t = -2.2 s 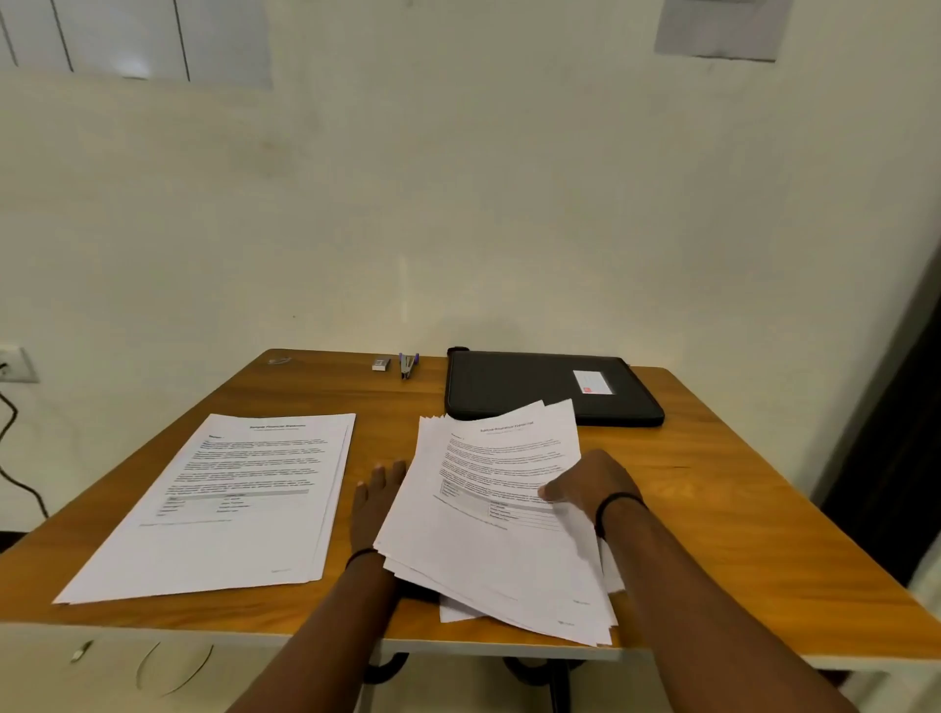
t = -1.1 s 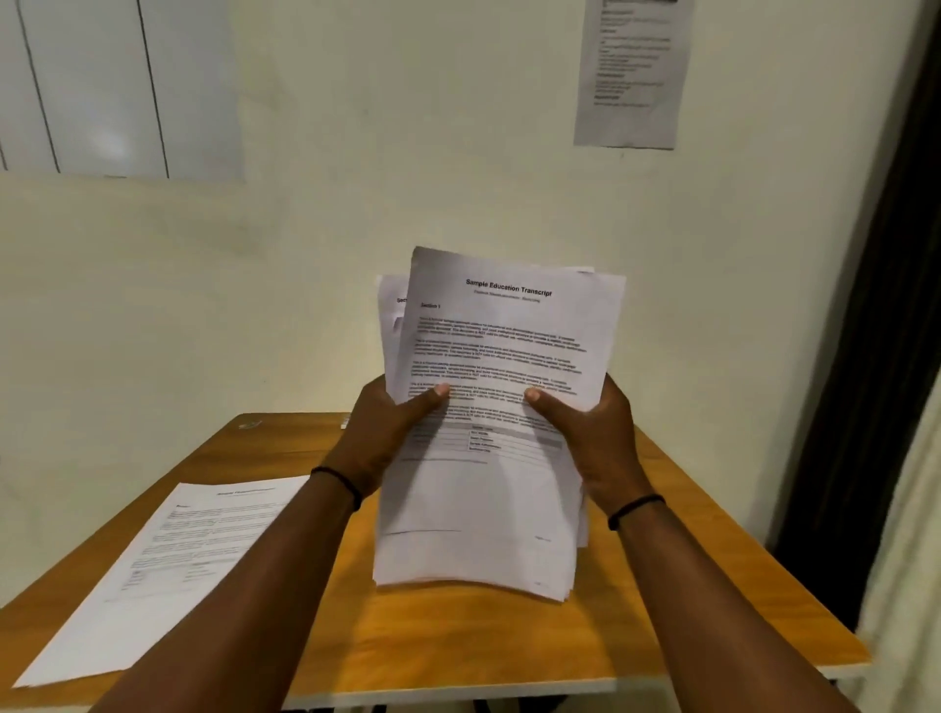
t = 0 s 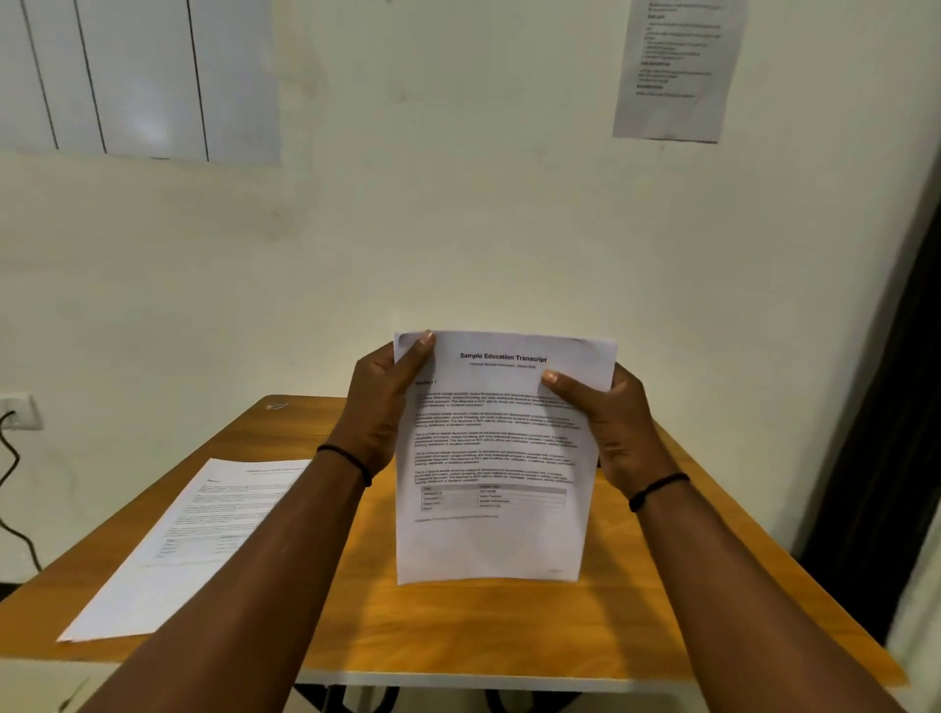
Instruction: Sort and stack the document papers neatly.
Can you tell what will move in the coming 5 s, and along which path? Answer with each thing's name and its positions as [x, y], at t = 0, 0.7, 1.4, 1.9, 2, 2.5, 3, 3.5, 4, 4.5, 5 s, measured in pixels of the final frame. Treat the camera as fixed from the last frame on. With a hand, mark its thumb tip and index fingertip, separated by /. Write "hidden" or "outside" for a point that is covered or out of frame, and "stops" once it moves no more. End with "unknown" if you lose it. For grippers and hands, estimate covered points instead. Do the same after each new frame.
stack of white printed transcript papers: [496, 459] [494, 458] [509, 449] [513, 468] [516, 471] [518, 477] [508, 485] [516, 544] [521, 526] [511, 520] [500, 516]
left hand: [430, 338]/[444, 350] [450, 408]/[453, 410] [461, 420]/[465, 414] [445, 427]/[456, 426] [422, 396]/[437, 404] [407, 399]/[406, 404] [391, 458]/[393, 455] [407, 535]/[405, 529] [414, 508]/[428, 509] [424, 485]/[439, 477] [419, 456]/[440, 475]
right hand: [548, 378]/[554, 355] [533, 442]/[538, 419] [542, 475]/[550, 444] [555, 502]/[553, 464] [564, 503]/[560, 459] [573, 502]/[564, 467] [609, 501]/[611, 486] [563, 505]/[580, 473] [422, 551]/[437, 539] [426, 537]/[440, 540] [427, 540]/[439, 550]

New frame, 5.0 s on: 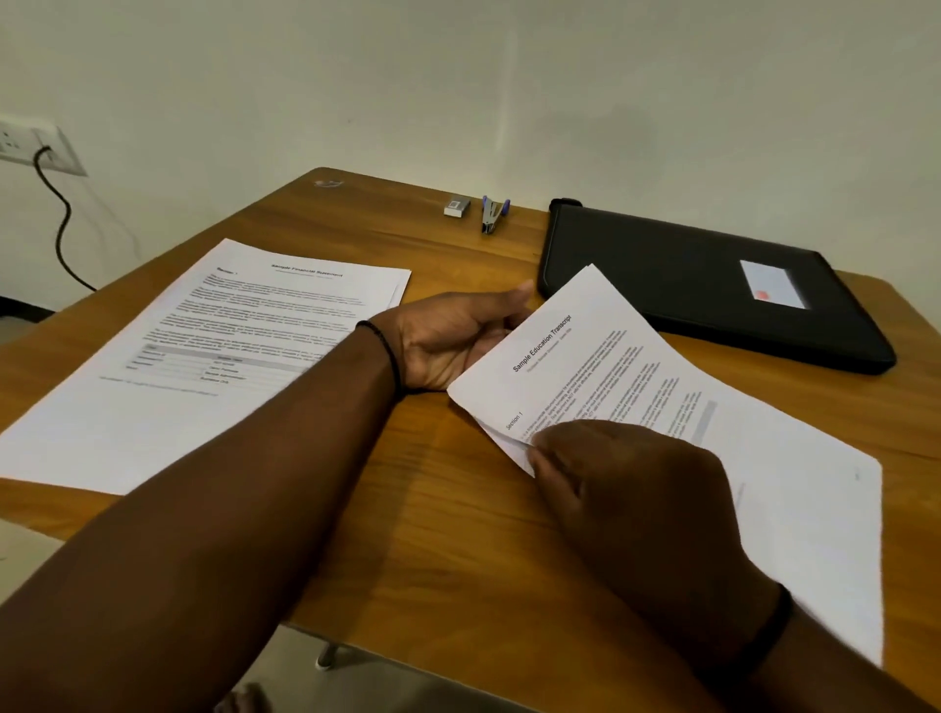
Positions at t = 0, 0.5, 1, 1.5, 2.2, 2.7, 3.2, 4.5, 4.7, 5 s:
stack of white printed transcript papers: [669, 434] [690, 441] [696, 445] [694, 443] [700, 446] [701, 452] [694, 439] [716, 443] [713, 451] [728, 457]
left hand: [530, 292]/[563, 333] [519, 345]/[557, 346] [524, 286]/[558, 342] [531, 317]/[557, 339] [520, 341]/[557, 347] [531, 322]/[551, 341] [506, 351]/[549, 337] [512, 336]/[545, 337] [506, 335]/[542, 337] [516, 335]/[546, 346]
right hand: [529, 445]/[544, 458] [601, 408]/[606, 382] [545, 427]/[556, 417] [613, 373]/[645, 323] [524, 437]/[547, 414] [590, 374]/[603, 361] [578, 385]/[579, 367] [621, 369]/[611, 354] [522, 433]/[552, 389] [562, 402]/[566, 408]

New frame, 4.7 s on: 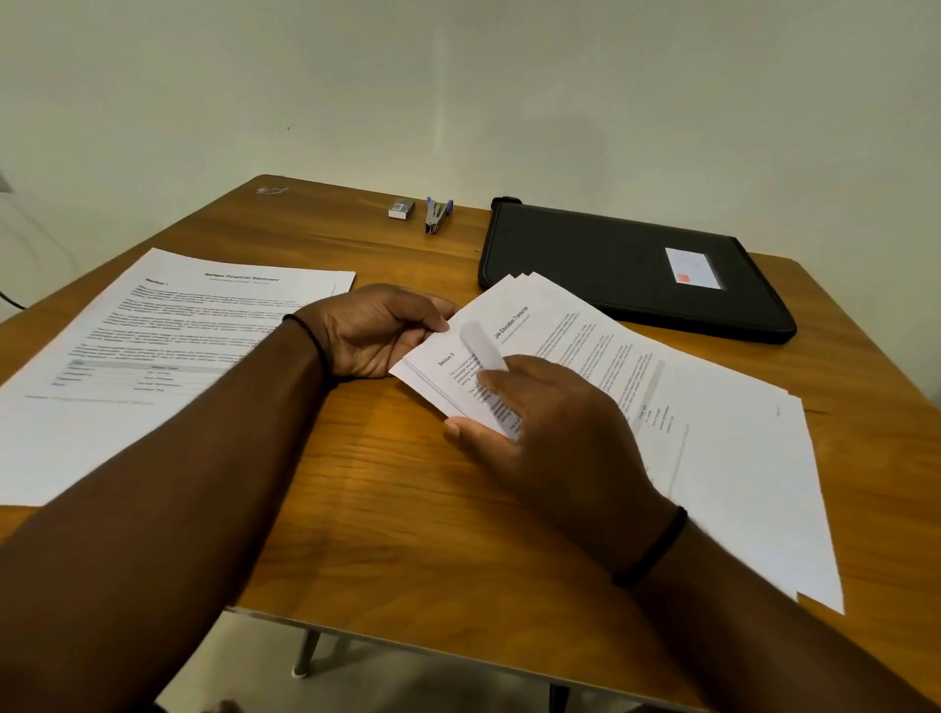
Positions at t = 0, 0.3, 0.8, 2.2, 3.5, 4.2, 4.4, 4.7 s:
stack of white printed transcript papers: [629, 419] [642, 423] [648, 426] [647, 429] [663, 430] [668, 435] stops
left hand: [443, 327]/[477, 327] [451, 326]/[482, 335] [454, 324]/[480, 341] [449, 333]/[481, 328] [450, 338]/[484, 330] [447, 354]/[489, 331] [446, 354]/[492, 327] [450, 338]/[486, 330]
right hand: [453, 416]/[484, 374] [489, 385]/[497, 390] [484, 393]/[497, 405] [459, 428]/[494, 396] [481, 407]/[499, 385] [570, 338]/[604, 281] [603, 321]/[584, 322] [472, 416]/[506, 383]

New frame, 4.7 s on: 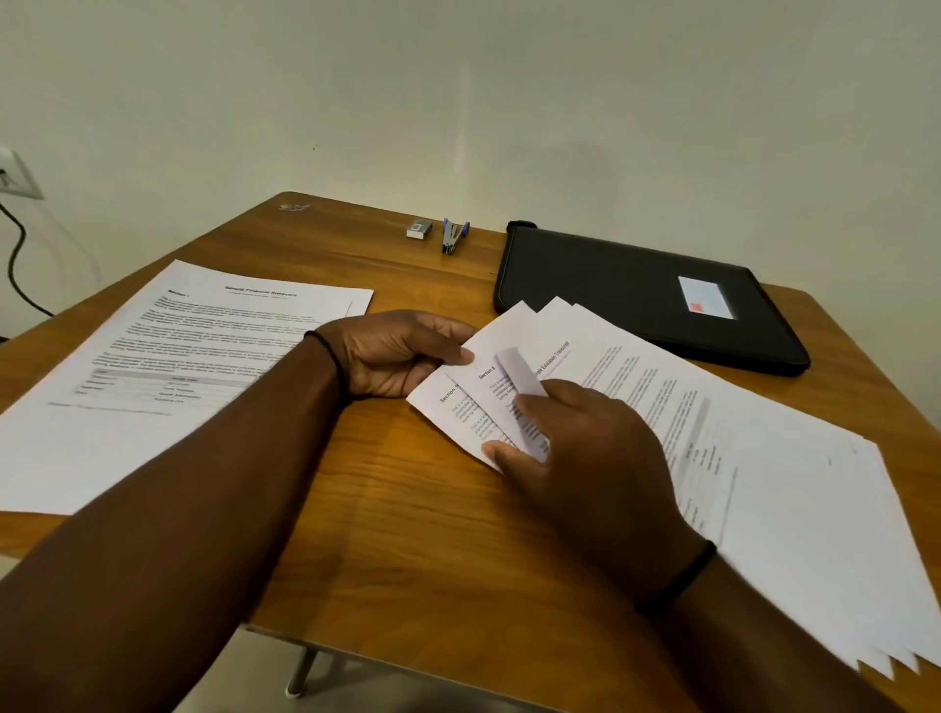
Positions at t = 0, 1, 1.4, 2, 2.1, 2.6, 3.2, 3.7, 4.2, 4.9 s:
stack of white printed transcript papers: [688, 463] [697, 459] [696, 460] [703, 464] [693, 463] [645, 427] [693, 364] [686, 344] [679, 352] [700, 367]
left hand: [467, 360]/[503, 353] [464, 376]/[509, 348] [464, 374]/[506, 348] [470, 350]/[502, 354] [472, 303]/[505, 350] [489, 364]/[512, 334] [462, 136]/[425, 123] [638, 232]/[590, 195] [561, 3]/[562, 84] outside
right hand: [488, 441]/[522, 408] [620, 369]/[619, 350] [485, 445]/[532, 389] [599, 359]/[640, 297] [560, 371]/[600, 300] [536, 383]/[579, 312] [826, 249]/[833, 199] [892, 274]/[908, 203] outside outside

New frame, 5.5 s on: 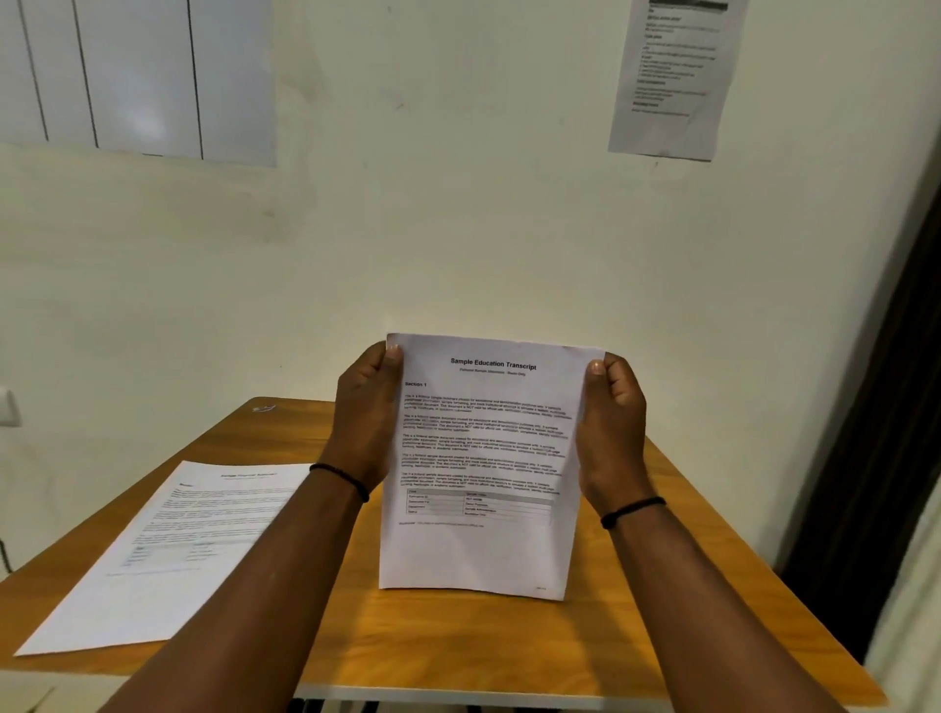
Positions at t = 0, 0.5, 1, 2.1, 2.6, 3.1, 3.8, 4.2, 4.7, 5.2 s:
stack of white printed transcript papers: [484, 469] [478, 460] [448, 416] [497, 505] [491, 498] [517, 469] [508, 415] [479, 448] [455, 463] [470, 472]
left hand: [399, 340]/[414, 366] [402, 387]/[420, 399] [339, 397]/[361, 391] [414, 490]/[410, 471] [426, 528]/[412, 499] [391, 474]/[394, 473] [369, 368]/[372, 360] [383, 309]/[392, 319] [392, 304]/[399, 305] [387, 311]/[391, 312]
right hand: [599, 362]/[576, 365] [552, 436]/[545, 437] [533, 486]/[547, 450] [576, 498]/[586, 475] [558, 526]/[572, 503] [582, 507]/[590, 478] [561, 490]/[561, 466] [526, 496]/[558, 495] [581, 358]/[582, 336] [593, 359]/[583, 358]

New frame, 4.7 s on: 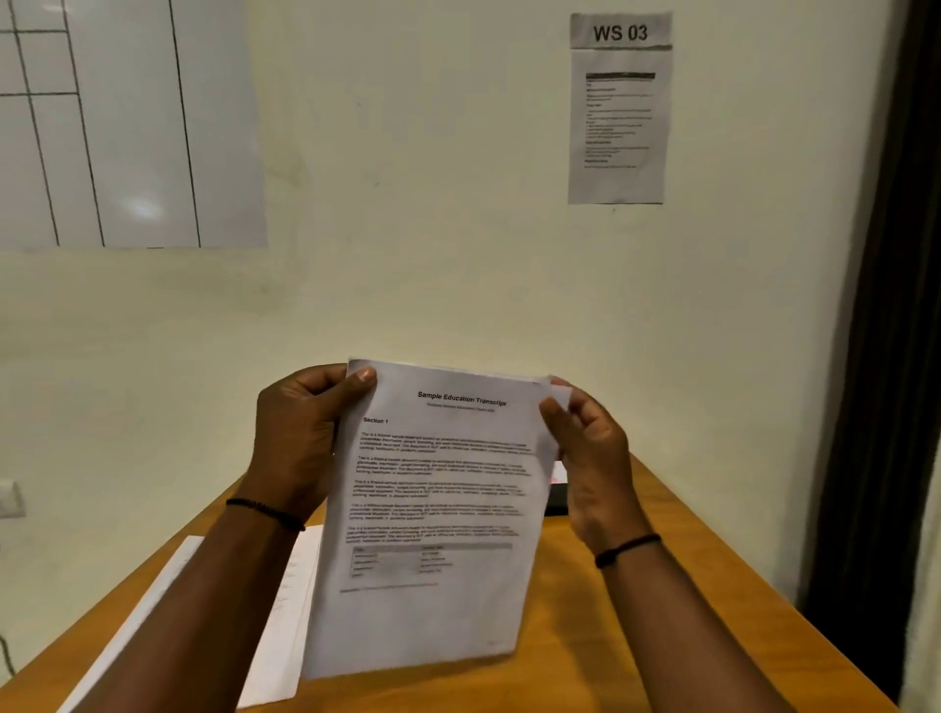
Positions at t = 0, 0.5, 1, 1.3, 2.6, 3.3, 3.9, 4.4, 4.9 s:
stack of white printed transcript papers: [438, 512] [453, 519] [471, 528] [472, 525] [470, 522] [468, 522] [463, 625] [410, 623] [366, 589]
left hand: [371, 374]/[377, 373] [367, 381]/[372, 380] [390, 437]/[398, 443] [389, 424]/[394, 417] [381, 417]/[398, 425] [379, 418]/[387, 410] [384, 518]/[379, 532] [338, 534]/[333, 547] [331, 514]/[312, 522]
right hand: [543, 404]/[546, 383] [555, 404]/[548, 403] [556, 443]/[550, 440] [560, 419]/[553, 415] [553, 433]/[551, 438] [553, 417]/[543, 417] [518, 509]/[516, 521] [457, 521]/[460, 530] [369, 472]/[384, 474]

